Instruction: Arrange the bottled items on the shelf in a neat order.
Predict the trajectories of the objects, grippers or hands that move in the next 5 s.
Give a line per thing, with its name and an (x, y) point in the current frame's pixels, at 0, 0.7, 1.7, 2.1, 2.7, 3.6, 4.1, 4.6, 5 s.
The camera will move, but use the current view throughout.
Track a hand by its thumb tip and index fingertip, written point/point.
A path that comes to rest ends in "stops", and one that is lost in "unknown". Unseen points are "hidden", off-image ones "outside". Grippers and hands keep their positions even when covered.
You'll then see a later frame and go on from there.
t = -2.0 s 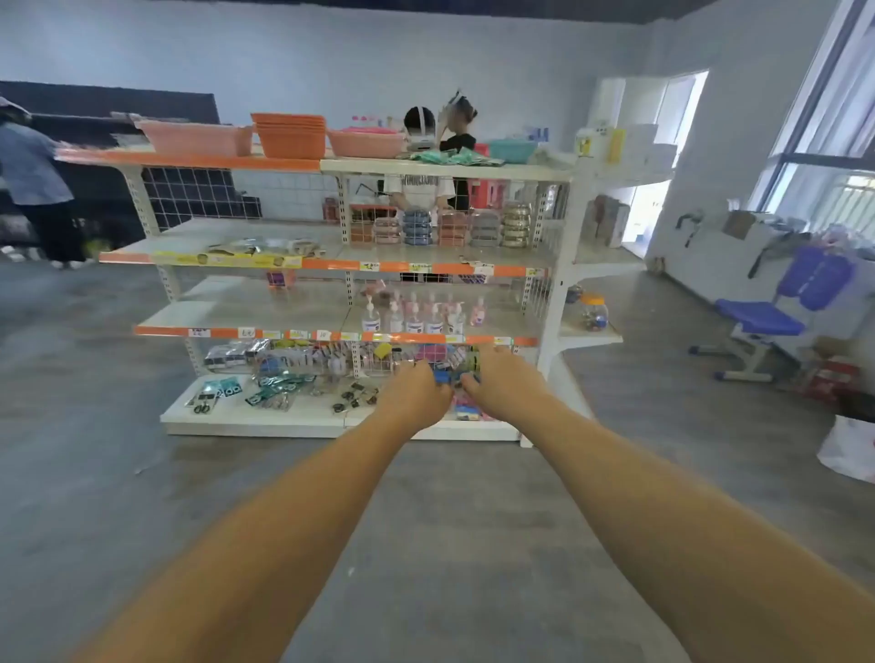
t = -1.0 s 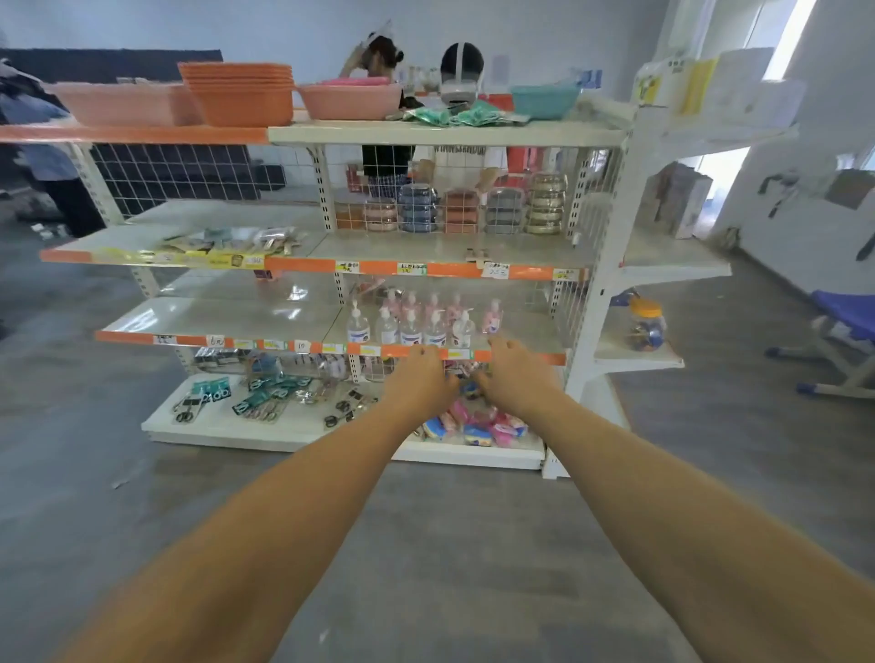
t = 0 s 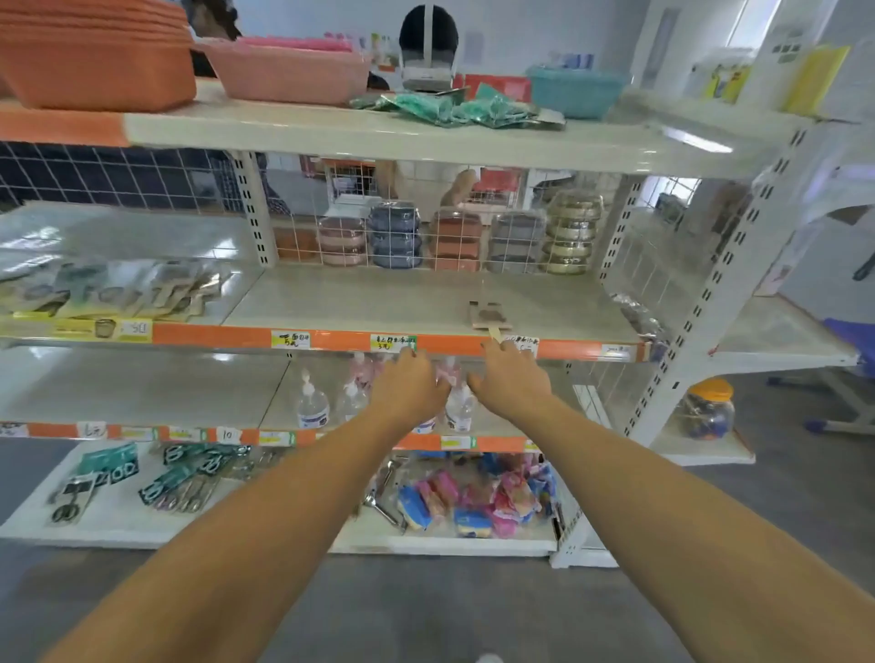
cream square packaged hand mirror: (487, 316) (491, 305) (314, 300) (129, 340) outside outside outside outside outside
left hand: (440, 377)/(424, 359) (455, 319)/(439, 306) (280, 331)/(254, 327) (75, 404)/(38, 406) outside outside outside outside outside
right hand: (472, 372)/(489, 348) (472, 319)/(487, 309) (309, 319)/(317, 303) (127, 364)/(139, 346) outside outside outside outside outside

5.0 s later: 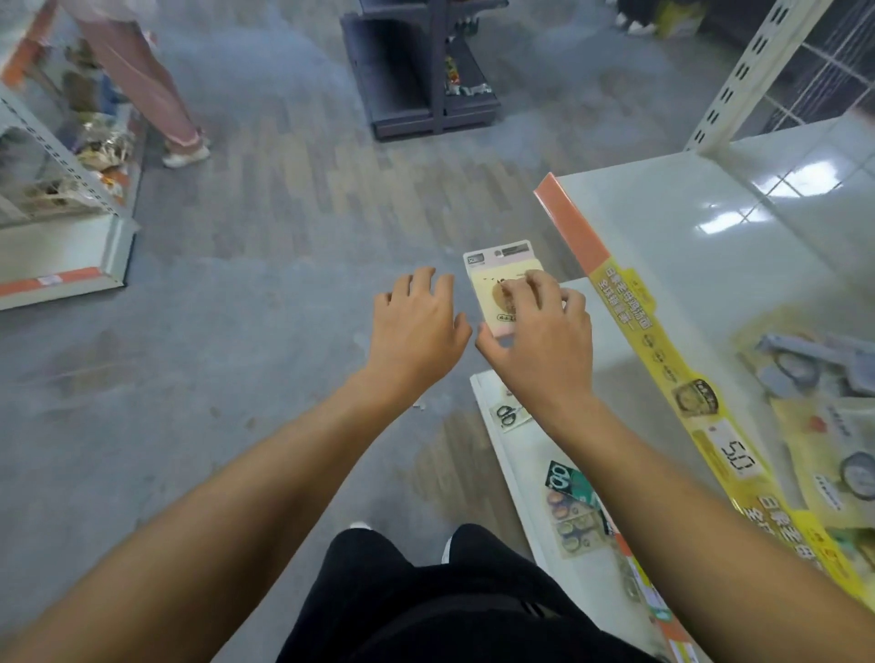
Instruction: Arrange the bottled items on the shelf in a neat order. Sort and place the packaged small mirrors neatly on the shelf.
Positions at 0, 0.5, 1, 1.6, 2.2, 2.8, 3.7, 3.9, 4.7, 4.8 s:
cream square packaged hand mirror: (506, 291) (543, 231) (651, 261) (712, 246) (712, 245) (694, 233) stops
left hand: (457, 313)/(440, 281) (487, 228)/(488, 202) (572, 244)/(586, 222) (649, 223)/(662, 195) (661, 219)/(674, 201) (656, 203)/(675, 185) (697, 375)/(745, 381) (746, 444)/(798, 447) (818, 442)/(839, 418) (815, 438)/(841, 416)
right hand: (487, 325)/(510, 296) (515, 247)/(545, 233) (607, 256)/(649, 257) (669, 239)/(710, 244) (674, 232)/(713, 242) (664, 225)/(696, 228) (706, 410)/(750, 421) (749, 481)/(796, 499) (829, 501)/(874, 502) (829, 493)/(874, 496)

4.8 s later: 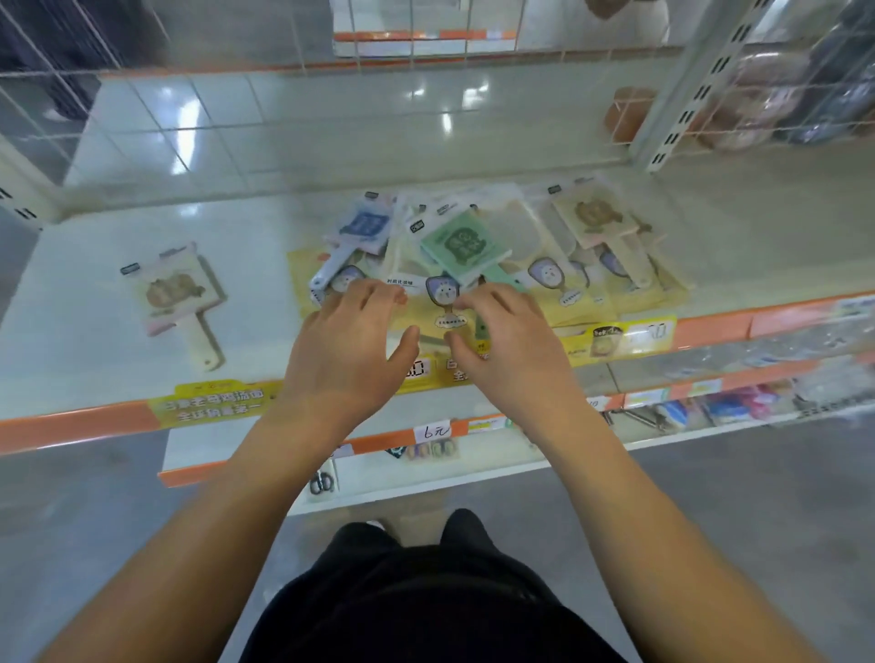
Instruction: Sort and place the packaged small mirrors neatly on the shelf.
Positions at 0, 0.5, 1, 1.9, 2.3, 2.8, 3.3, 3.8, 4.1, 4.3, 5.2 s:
green square packaged hand mirror: (463, 245) (463, 245) (456, 242) (363, 260) (238, 283) (149, 311) (135, 329) (131, 320) (132, 337) stops
left hand: (410, 329)/(397, 297) (396, 299)/(385, 273) (418, 279)/(404, 268) (334, 310)/(315, 304) (155, 337)/(146, 334) (33, 360)/(27, 349) outside (70, 355)/(62, 338) (166, 332)/(166, 309) (206, 329)/(208, 305) (531, 290)/(516, 271)
right hand: (453, 335)/(459, 306) (450, 293)/(462, 265) (441, 282)/(456, 241) (363, 300)/(367, 254) (219, 328)/(231, 285) (106, 356)/(121, 311) (95, 377)/(99, 332) (134, 338)/(137, 296) (224, 319)/(241, 284) (269, 326)/(285, 293) (569, 290)/(575, 269)

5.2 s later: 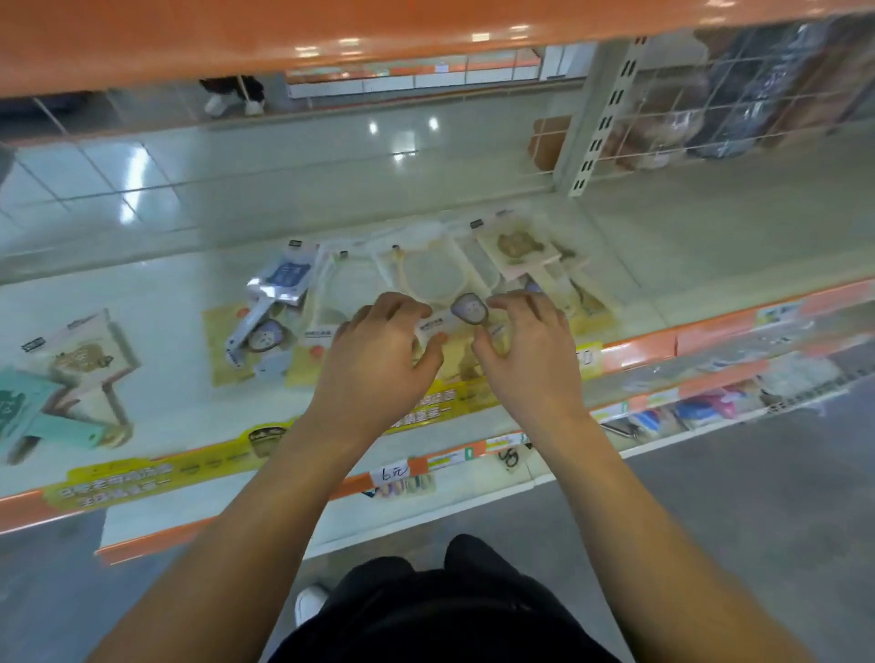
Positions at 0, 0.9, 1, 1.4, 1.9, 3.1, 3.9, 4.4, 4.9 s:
cream square packaged hand mirror: (515, 245) (515, 245) (515, 245) (517, 247) (521, 267) (150, 340) (109, 337) stops
left hand: (436, 337)/(426, 316) (475, 301)/(463, 283) (471, 299)/(459, 279) (482, 291)/(469, 276) (484, 319)/(469, 308) (52, 427)/(44, 405) outside (3, 423)/(6, 404) (156, 383)/(163, 355)
right hand: (482, 330)/(490, 307) (500, 288)/(513, 247) (494, 280)/(508, 238) (500, 280)/(507, 256) (522, 306)/(521, 279) (128, 394)/(137, 348) (71, 377)/(86, 332) (78, 372)/(108, 327) (211, 366)/(223, 331)

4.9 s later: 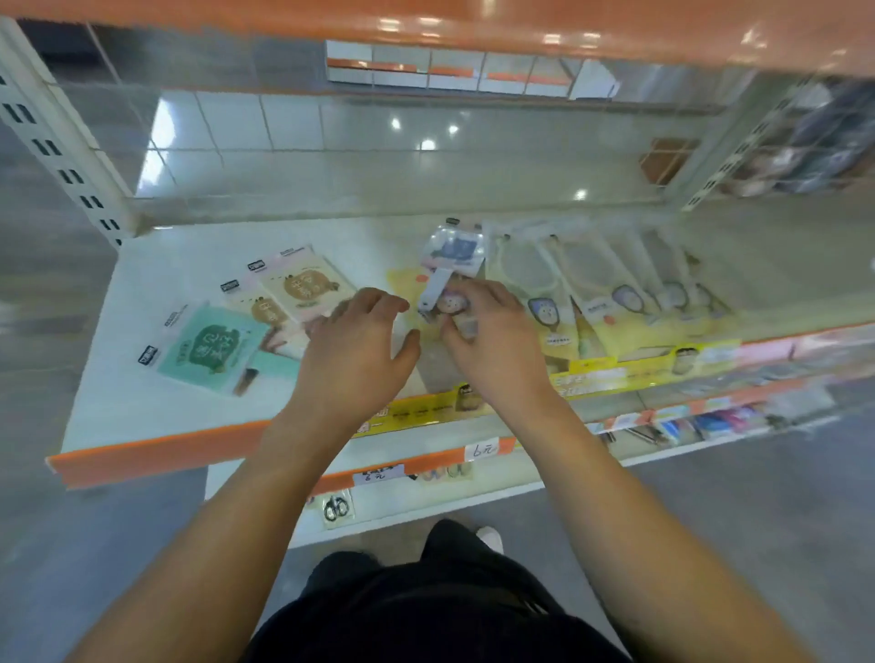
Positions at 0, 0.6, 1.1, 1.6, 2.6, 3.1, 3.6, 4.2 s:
yellow oval packaged hand mirror: (604, 283) (604, 283) (604, 283) (604, 283) (630, 268) (734, 266) (792, 263) (777, 267)
left hand: (414, 329)/(404, 306) (569, 314)/(552, 298) (632, 309)/(599, 295) (597, 303)/(564, 295) (626, 302)/(603, 287) (735, 301)/(711, 285) (800, 296)/(776, 280) (780, 281)/(755, 268)
right hand: (445, 321)/(449, 291) (590, 303)/(592, 280) (626, 304)/(627, 271) (581, 307)/(589, 265) (637, 303)/(638, 268) (741, 295)/(735, 269) (800, 292)/(790, 264) (767, 280)/(763, 260)

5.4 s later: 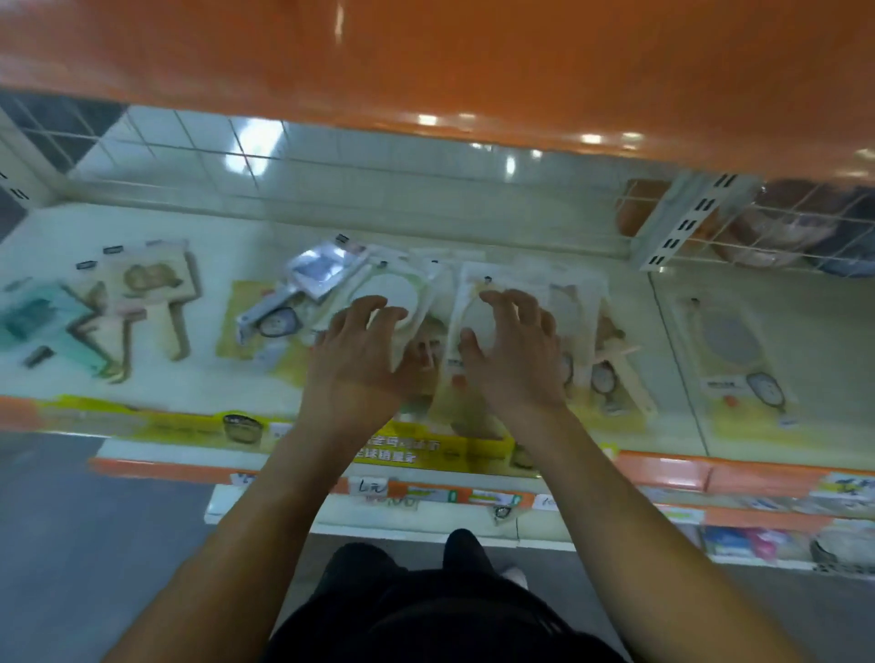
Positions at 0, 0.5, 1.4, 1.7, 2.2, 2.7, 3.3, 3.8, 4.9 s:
green oval packaged hand mirror: (380, 303) (380, 303) (364, 312) (376, 314) (379, 314) (456, 306) (672, 355) (732, 359) (734, 355)
left hand: (411, 346)/(399, 319) (309, 349)/(307, 320) (303, 341)/(302, 312) (297, 345)/(298, 322) (293, 351)/(296, 329) (378, 355)/(384, 329) (601, 382)/(591, 357) (696, 385)/(666, 357) (684, 375)/(667, 354)
right hand: (467, 329)/(486, 291) (358, 336)/(375, 295) (349, 361)/(357, 299) (349, 344)/(378, 292) (361, 340)/(371, 306) (430, 341)/(451, 316) (650, 387)/(671, 363) (716, 376)/(731, 351) (694, 370)/(727, 339)

